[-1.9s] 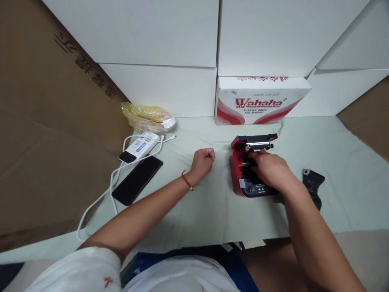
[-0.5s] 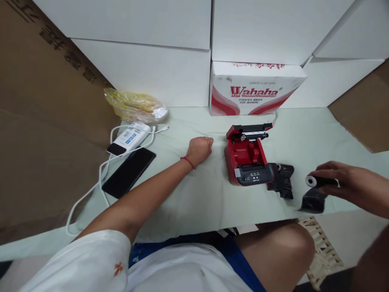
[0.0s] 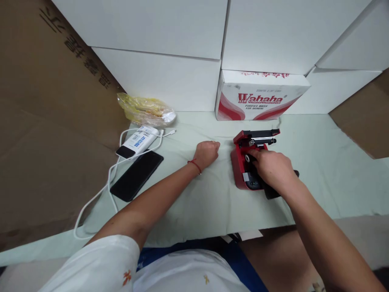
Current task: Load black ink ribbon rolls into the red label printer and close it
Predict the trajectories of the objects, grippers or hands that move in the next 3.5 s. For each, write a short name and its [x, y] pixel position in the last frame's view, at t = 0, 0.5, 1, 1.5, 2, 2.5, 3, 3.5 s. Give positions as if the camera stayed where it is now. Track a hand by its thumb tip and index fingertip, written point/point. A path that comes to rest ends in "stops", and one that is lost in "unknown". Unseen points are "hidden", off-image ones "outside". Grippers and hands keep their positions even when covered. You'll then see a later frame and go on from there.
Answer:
left hand: [213, 150]/[216, 152] [213, 151]/[216, 153] [235, 135]/[239, 128] [249, 138]/[256, 132] [248, 180]/[260, 164] [246, 178]/[230, 143] [248, 180]/[239, 149] [200, 143]/[203, 145]
right hand: [257, 161]/[248, 153] [252, 162]/[244, 150] [264, 197]/[266, 180] [262, 196]/[266, 181] [263, 195]/[266, 181] [267, 197]/[265, 186] [272, 184]/[267, 179] [264, 161]/[253, 158]

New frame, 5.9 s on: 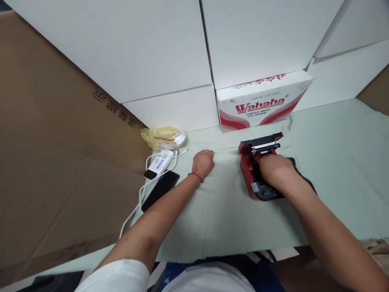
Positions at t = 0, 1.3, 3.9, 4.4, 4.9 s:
red and black label printer: [260, 170] [270, 173] [254, 167] stops
black ink ribbon roll: [257, 165] hidden hidden [318, 169] [318, 169]
black ink ribbon roll: [291, 163] [291, 163] [294, 164] [267, 166] hidden
left hand: [208, 160]/[212, 160] [255, 187]/[270, 174] [214, 159]/[219, 159] stops
right hand: [263, 166]/[256, 162] [289, 206]/[279, 196] [294, 162]/[288, 154] [272, 166]/[261, 162] unknown

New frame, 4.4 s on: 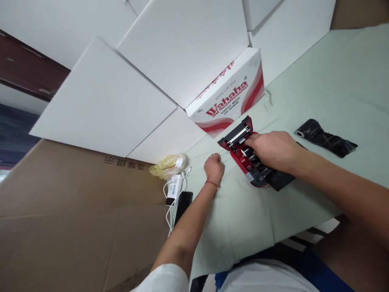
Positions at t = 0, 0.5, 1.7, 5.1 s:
red and black label printer: [248, 156] [248, 156] [249, 154] [256, 159]
left hand: [216, 165]/[220, 162] [216, 165]/[221, 162] [213, 139]/[228, 133] [216, 180]/[221, 180]

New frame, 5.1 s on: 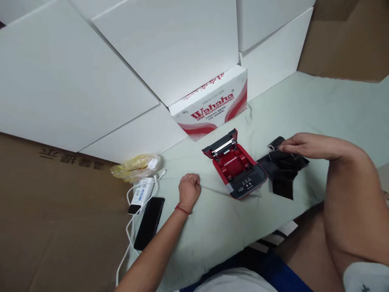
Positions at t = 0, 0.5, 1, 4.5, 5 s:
black ink ribbon roll: hidden hidden [239, 174] [243, 165] [274, 162]

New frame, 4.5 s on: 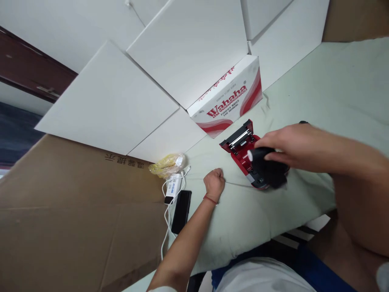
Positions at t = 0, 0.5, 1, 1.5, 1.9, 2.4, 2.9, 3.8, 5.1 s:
black ink ribbon roll: [260, 154] [297, 151] [322, 151] [321, 145] [287, 149] [248, 154] [249, 155] [251, 155] [249, 151]
right hand: [269, 154]/[260, 152] [292, 144]/[283, 141] [315, 138]/[305, 135] [326, 140]/[321, 138] unknown

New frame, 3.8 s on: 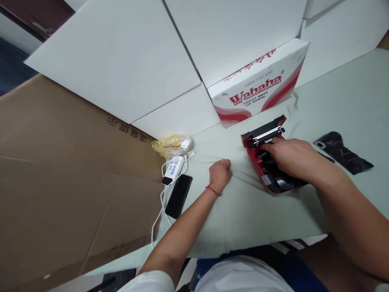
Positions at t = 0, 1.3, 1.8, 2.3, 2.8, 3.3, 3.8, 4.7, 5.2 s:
left hand: [223, 170]/[229, 170] [224, 170]/[229, 171] [224, 170]/[229, 170] [224, 170]/[229, 170] [238, 140]/[240, 131] [246, 182]/[277, 167] [255, 179]/[268, 160] [257, 181]/[240, 150] [259, 181]/[248, 153]
right hand: [280, 154]/[261, 150] [288, 161]/[278, 165] [281, 153]/[271, 155] [290, 166]/[277, 164] [319, 199]/[286, 187] [319, 197]/[285, 185] [312, 191]/[288, 187] [300, 185]/[296, 190] [286, 155]/[282, 160]

